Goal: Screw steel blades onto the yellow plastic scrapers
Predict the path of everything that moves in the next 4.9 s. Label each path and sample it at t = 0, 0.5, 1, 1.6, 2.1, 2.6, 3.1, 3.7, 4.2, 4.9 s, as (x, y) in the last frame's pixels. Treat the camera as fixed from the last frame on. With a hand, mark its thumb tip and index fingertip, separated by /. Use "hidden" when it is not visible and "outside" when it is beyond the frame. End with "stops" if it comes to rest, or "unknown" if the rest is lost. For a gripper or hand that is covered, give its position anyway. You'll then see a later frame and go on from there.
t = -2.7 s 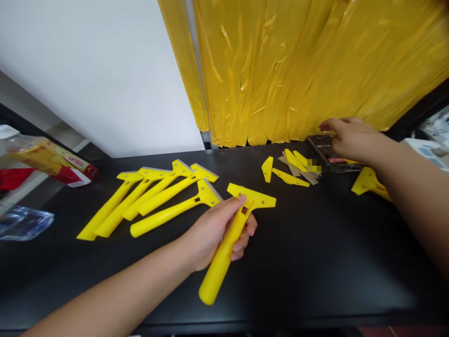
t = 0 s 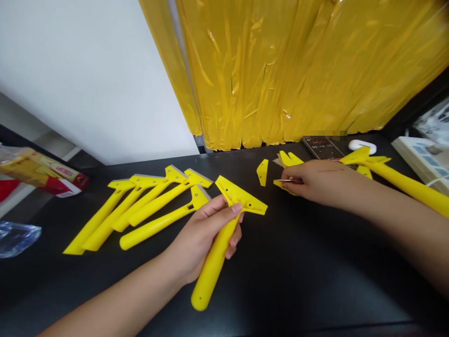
yellow plastic scraper handle: (220, 245) (221, 248) (222, 250) (221, 252) (219, 257) (220, 257) (223, 276) (223, 268) (222, 269) (218, 276)
steel blade: hidden hidden hidden (286, 167) (263, 187) (262, 223) (266, 236) (260, 218) (260, 223) (258, 228)
yellow clamp plate: (286, 186) (299, 193) stops
small screwdriver: (293, 181) (304, 168) (292, 172) (295, 172) (298, 178) (298, 203) (278, 192) (271, 202) (268, 207) (269, 211)
left hand: (244, 204)/(238, 216) (247, 207)/(242, 222) (249, 208)/(244, 222) (251, 211)/(245, 224) (250, 209)/(250, 219) (241, 201)/(249, 225) (272, 248)/(262, 251) (265, 231)/(256, 232) (262, 227)/(256, 233) (263, 236)/(251, 242)
right hand: (287, 182)/(289, 186) (289, 171)/(300, 170) (292, 173)/(301, 178) (297, 175)/(309, 182) (277, 196)/(283, 204) (288, 225)/(291, 229) (260, 209)/(271, 209) (252, 217)/(258, 218) (250, 225)/(261, 227) (250, 231)/(262, 229)

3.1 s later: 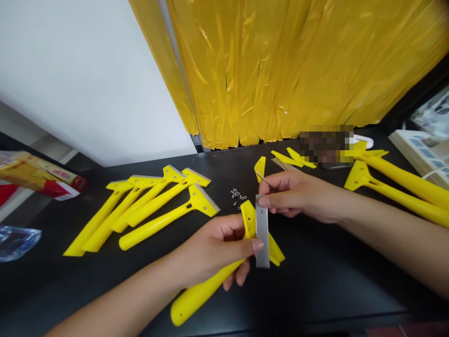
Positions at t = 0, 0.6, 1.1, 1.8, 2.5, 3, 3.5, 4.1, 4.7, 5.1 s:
yellow plastic scraper handle: (221, 272) (221, 265) (220, 266) (216, 273) (214, 268) stops
steel blade: (262, 232) (257, 214) (257, 219) (255, 225) (249, 216) (248, 215) (248, 216) (249, 217) (250, 216) (248, 213)
yellow clamp plate: (260, 168) (260, 168) (260, 168) (260, 168) (258, 169) (266, 192) (270, 188) (258, 211) (248, 215) (246, 213)
small screwdriver: (274, 188) (267, 198) (264, 204) (265, 207) (277, 185) (277, 189) (281, 187) (279, 199) (270, 203) (269, 205)
left hand: (268, 244)/(259, 247) (261, 227)/(254, 229) (259, 224)/(254, 230) (260, 232)/(249, 238) (251, 219)/(242, 229) (252, 220)/(241, 231) (253, 221)/(242, 231) (252, 222)/(244, 230) (244, 211)/(249, 222) (237, 204)/(244, 246)
right hand: (256, 206)/(267, 205) (249, 214)/(255, 215) (246, 222)/(258, 223) (247, 228)/(259, 226) (272, 180)/(262, 169) (259, 192)/(278, 189) (270, 197)/(279, 193) (250, 214)/(276, 219) (243, 219)/(269, 221) (242, 218)/(265, 221)

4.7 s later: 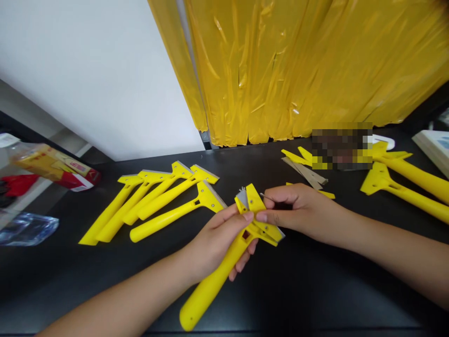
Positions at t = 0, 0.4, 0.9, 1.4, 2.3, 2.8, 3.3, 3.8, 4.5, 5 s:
yellow plastic scraper handle: (226, 266) (225, 263) (225, 266) (226, 263) (228, 237) (250, 274) (216, 229) (220, 236) (228, 242) (224, 243)
steel blade: (260, 215) (259, 212) (265, 216) (261, 209) (285, 242) (296, 239) (228, 174) (235, 181) (243, 187) (243, 188)
yellow clamp plate: (261, 213) (259, 212) (260, 219) (257, 214) (280, 247) (295, 251) (227, 184) (232, 190) (240, 197) (238, 197)
small screwdriver: (282, 203) (282, 205) (279, 211) (282, 211) (288, 202) (291, 209) (282, 210) (278, 206) (295, 197) (292, 198)
left hand: (255, 209)/(259, 221) (247, 202)/(254, 245) (263, 210)/(259, 227) (257, 208)/(254, 225) (253, 234)/(266, 218) (287, 244)/(285, 259) (232, 184)/(236, 200) (238, 191)/(244, 212) (246, 196)/(250, 219) (245, 198)/(243, 218)
right hand: (254, 218)/(280, 221) (254, 217)/(276, 220) (256, 227)/(277, 225) (258, 230)/(270, 227) (260, 212)/(280, 222) (265, 236)/(283, 238) (271, 202)/(257, 203) (266, 209)/(262, 211) (270, 198)/(269, 205) (271, 203)/(264, 204)

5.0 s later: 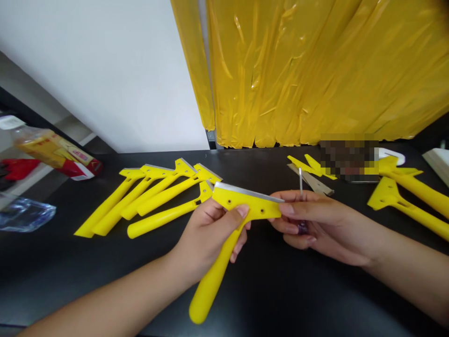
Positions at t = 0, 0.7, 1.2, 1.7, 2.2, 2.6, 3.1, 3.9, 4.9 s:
yellow plastic scraper handle: (226, 249) (219, 244) (212, 241) (215, 240) (217, 242) (217, 243) (217, 244) (217, 244) (218, 254)
steel blade: (250, 193) (236, 185) (224, 178) (226, 181) (228, 183) (229, 183) (229, 183) (230, 184) (238, 191)
yellow clamp plate: (247, 203) (235, 194) (224, 186) (225, 189) (227, 191) (228, 191) (228, 192) (229, 192) (236, 199)
small screwdriver: (302, 208) (303, 194) (289, 185) (295, 208) (303, 198) (291, 202) (285, 205) (285, 205) (298, 190)
small screw: hidden (250, 218) (250, 218) (250, 218) (250, 218) (250, 218) (250, 218) (248, 218) (251, 201)
left hand: (251, 204)/(246, 224) (247, 194)/(246, 216) (238, 191)/(229, 211) (239, 192)/(231, 213) (241, 193)/(235, 214) (242, 192)/(234, 215) (243, 194)/(235, 215) (243, 196)/(235, 214) (246, 200)/(243, 221)
right hand: (279, 211)/(270, 211) (281, 181)/(274, 191) (275, 184)/(271, 183) (290, 215)/(291, 216) (295, 205)/(295, 208) (284, 201)/(285, 208) (279, 205)/(279, 212) (279, 205)/(279, 211) (297, 184)/(291, 193)

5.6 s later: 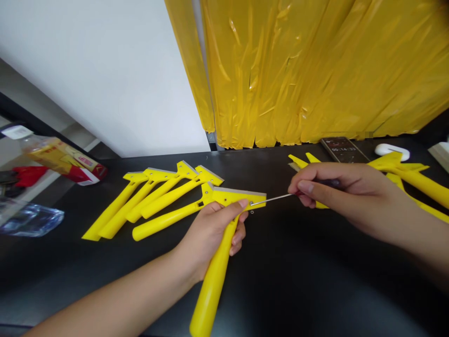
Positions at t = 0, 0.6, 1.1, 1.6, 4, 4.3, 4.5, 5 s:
yellow plastic scraper handle: (221, 255) (221, 254) (223, 264) (223, 264) (227, 254) (226, 252) (226, 255) (226, 258)
steel blade: (239, 191) (239, 192) (247, 199) (246, 199) (249, 198) (249, 196) (250, 198) (253, 202)
yellow clamp plate: (238, 199) (238, 200) (245, 209) (244, 208) (247, 206) (248, 205) (248, 207) (250, 211)
small screwdriver: (298, 193) (299, 192) (301, 221) (302, 214) hidden (373, 214) (345, 223) (327, 225)
left hand: (249, 198)/(244, 222) (254, 202)/(243, 224) (261, 215)/(246, 243) (260, 214)/(245, 238) (260, 209)/(247, 229) (260, 208)/(246, 230) (263, 212)/(248, 232) (265, 216)/(249, 239)
right hand: (295, 189)/(290, 195) (296, 188)/(294, 196) (299, 236)/(308, 252) (302, 231)/(291, 220) unknown

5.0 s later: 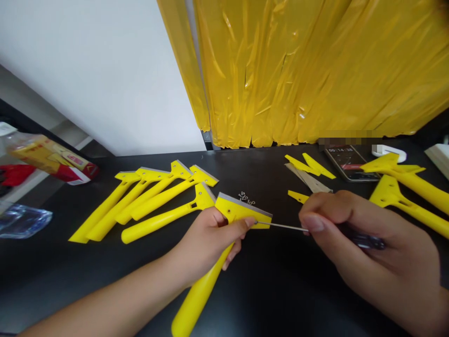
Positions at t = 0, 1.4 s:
small screwdriver: (319, 232) (301, 229)
right hand: (300, 219)/(323, 242) (314, 242)/(312, 237)

